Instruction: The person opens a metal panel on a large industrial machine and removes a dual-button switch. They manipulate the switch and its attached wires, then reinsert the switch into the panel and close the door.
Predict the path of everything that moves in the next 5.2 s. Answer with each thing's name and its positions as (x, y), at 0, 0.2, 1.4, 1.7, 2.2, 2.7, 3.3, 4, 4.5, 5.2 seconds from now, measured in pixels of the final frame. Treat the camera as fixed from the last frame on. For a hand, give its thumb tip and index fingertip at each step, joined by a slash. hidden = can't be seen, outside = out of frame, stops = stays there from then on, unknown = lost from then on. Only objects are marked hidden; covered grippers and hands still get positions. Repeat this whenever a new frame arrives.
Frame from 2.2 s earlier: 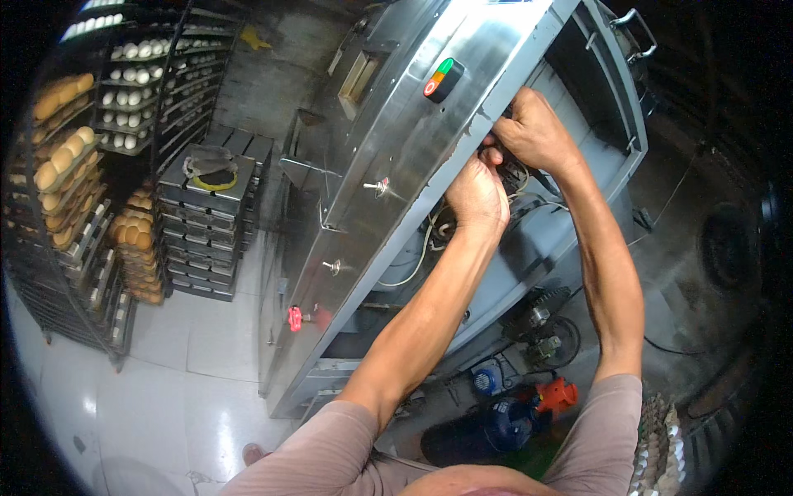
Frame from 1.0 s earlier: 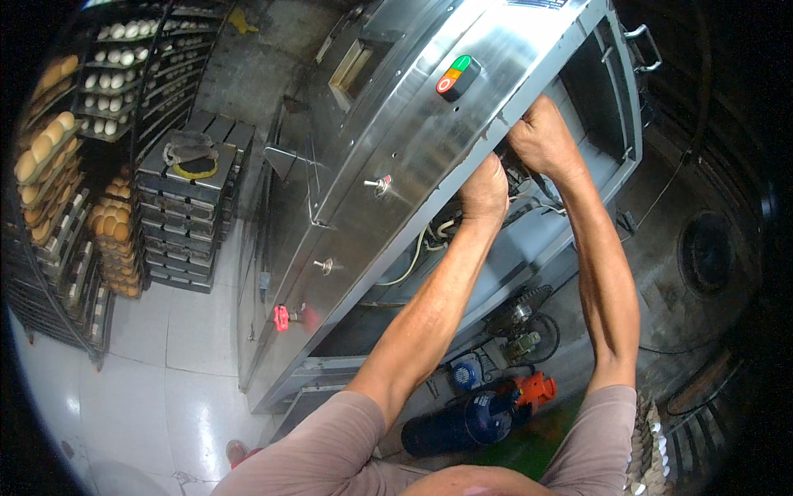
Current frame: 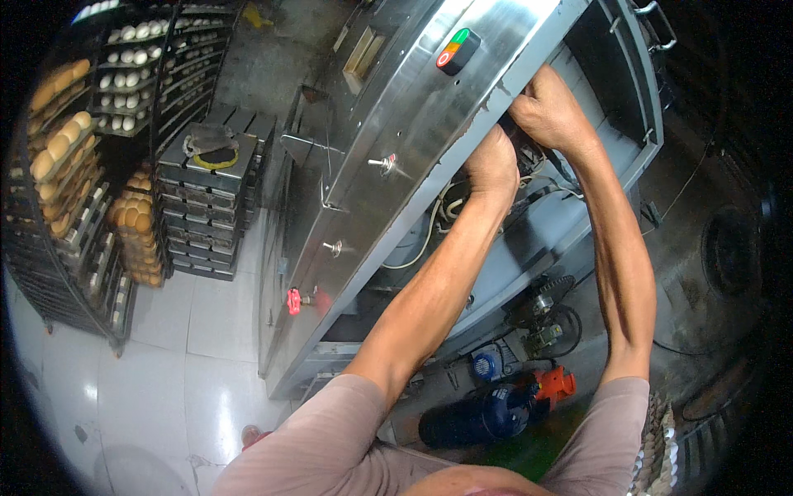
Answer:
green and red dual-button switch head: (457, 51) (457, 51) (464, 50) (465, 52) (460, 52) (446, 48) stops
black switch contact block with yellow wires: hidden hidden hidden hidden hidden hidden hidden hidden (510, 93) (523, 129)
left hand: (480, 98)/(488, 90) (485, 99)/(494, 93) (462, 55)/(459, 43) (461, 59)/(461, 42) (457, 56)/(454, 38) (451, 51)/(446, 30) (450, 45)/(440, 31) (452, 46)/(447, 32) (453, 44)/(449, 31) (452, 49)/(444, 36)
right hand: (496, 88)/(491, 71) (502, 90)/(497, 77) (500, 95)/(489, 77) (494, 89)/(484, 73) (492, 108)/(499, 95) (491, 101)/(501, 84) (508, 105)/(508, 101) (500, 97)/(501, 90) (505, 112)/(513, 98) (501, 142)/(512, 93)

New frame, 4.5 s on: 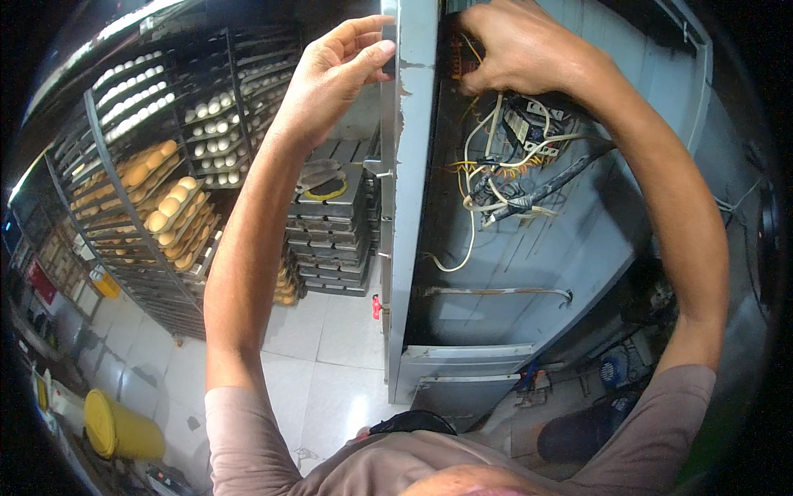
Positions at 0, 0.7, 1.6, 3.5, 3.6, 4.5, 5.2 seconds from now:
black switch contact block with yellow wires: (458, 57) (482, 88) (456, 150) stops
left hand: (389, 43)/(397, 29) (392, 47)/(398, 35) (381, 42)/(394, 32) (412, 25)/(423, 38) (396, 27)/(410, 37) stops
right hand: (482, 76)/(492, 56) (489, 111)/(471, 55) (437, 57)/(444, 46) (485, 23)/(478, 20) (468, 19)/(462, 18) (444, 16)/(441, 16) (463, 12)/(459, 12)

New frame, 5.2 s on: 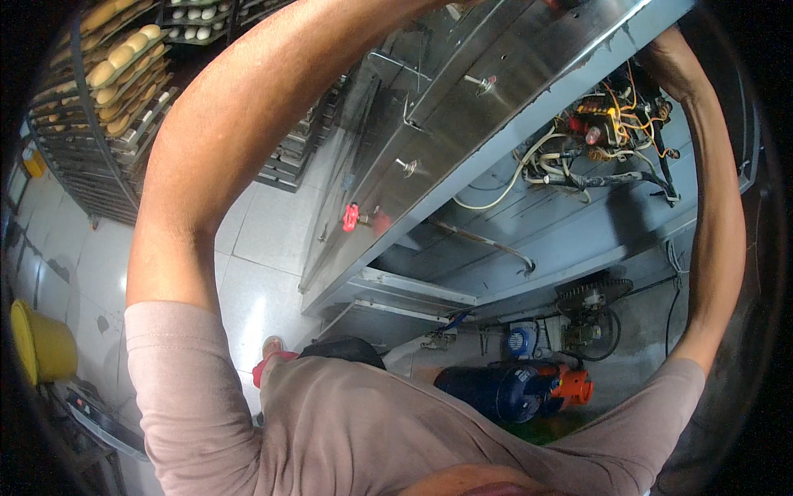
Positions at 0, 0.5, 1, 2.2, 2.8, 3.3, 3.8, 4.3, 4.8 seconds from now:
gray retaining ring nut: hidden hidden hidden hidden (708, 68) (704, 225) (644, 254) (616, 267) (665, 260)
left hand: outside outside outside outside outside (575, 9)/outside outside (568, 3)/outside (586, 6)/outside
right hand: (619, 8)/(610, 2) (614, 6)/outside (607, 11)/(597, 1) (620, 19)/outside (703, 64)/(691, 54) (698, 244)/(687, 190) (645, 284)/(630, 230) (607, 291)/(604, 243) (686, 213)/(681, 188)

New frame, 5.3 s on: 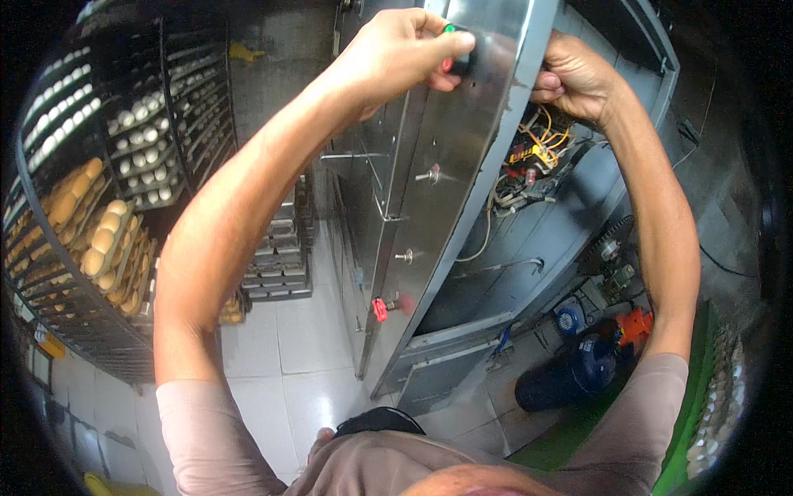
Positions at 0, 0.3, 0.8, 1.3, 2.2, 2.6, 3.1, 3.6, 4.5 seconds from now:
left hand: (465, 55)/(453, 38) (469, 60)/(482, 32) (478, 36)/(475, 37) (477, 39)/(475, 29) (485, 38)/(474, 37) (470, 37)/(462, 35) (475, 38)/(469, 45) (467, 41)/(462, 46) (468, 59)/(471, 38)
right hand: (506, 38)/(487, 47) (512, 42)/(495, 46) (504, 33)/(485, 32) (523, 32)/(503, 33) (495, 38)/(473, 30) (504, 41)/(482, 40) (498, 43)/(475, 44) (495, 49)/(479, 45) (502, 44)/(478, 34)

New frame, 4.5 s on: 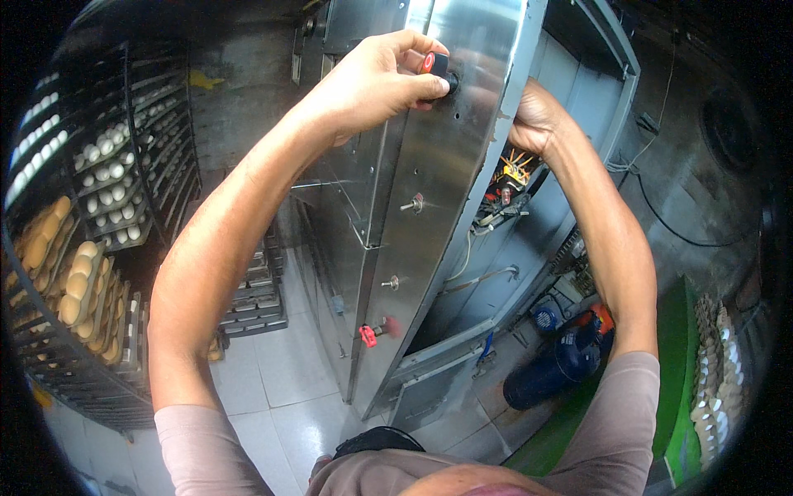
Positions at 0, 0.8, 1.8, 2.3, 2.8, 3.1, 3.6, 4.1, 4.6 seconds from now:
green and red dual-button switch head: (436, 68) (384, 79) (501, 167) (510, 139) (510, 139) (514, 141) (526, 132) (513, 131) (518, 119)
black switch contact block with yellow wires: (509, 181) (509, 181) (532, 164) (520, 150) (529, 152) stops
left hand: (444, 87)/(445, 64) (414, 91)/(399, 63) (517, 191)/(502, 123) (521, 160)/(498, 101) (524, 133)/(499, 103) (528, 136)/(505, 106) (539, 145)/(521, 107) (527, 161)/(524, 103) (535, 143)/(511, 112)
right hand: (476, 69)/(451, 59) (545, 207)/(554, 170) (547, 186)/(522, 149) (534, 172)/(509, 143) (546, 172)/(521, 148) (549, 175)/(522, 150) (550, 173)/(531, 155) (548, 169)/(526, 148) (547, 168)/(521, 140)

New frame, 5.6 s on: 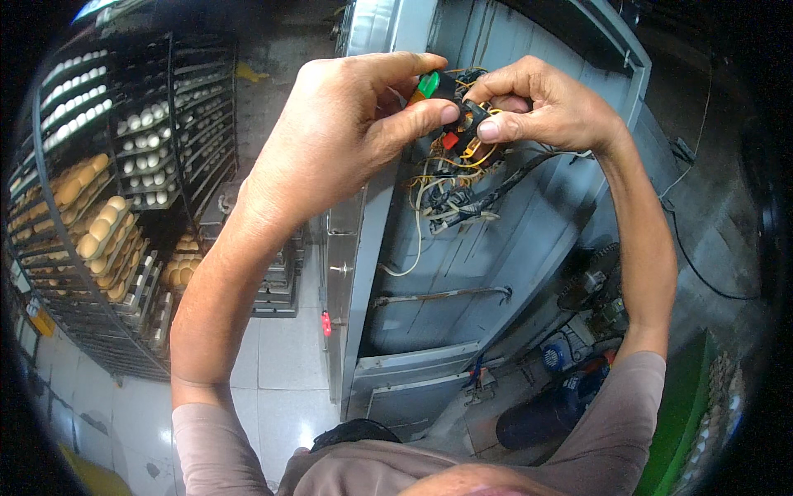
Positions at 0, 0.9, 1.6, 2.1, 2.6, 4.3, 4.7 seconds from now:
green and red dual-button switch head: (435, 89) (476, 56) (482, 54) (483, 60) (482, 57) (428, 121) (421, 104)
black switch contact block with yellow wires: (467, 130) (490, 114) (487, 103) (488, 106) (496, 103) (476, 131) (471, 135)
left hand: (445, 113)/(438, 66) (507, 66)/(478, 54) (470, 135)/(487, 21) (461, 138)/(492, 32) (490, 115)/(487, 37) (459, 137)/(424, 121) (440, 120)/(413, 101)
right hand: (479, 140)/(475, 132) (506, 99)/(472, 105) (515, 82)/(476, 92) (520, 82)/(483, 93) (523, 82)/(492, 96) (494, 142)/(472, 144) (492, 131)/(463, 133)

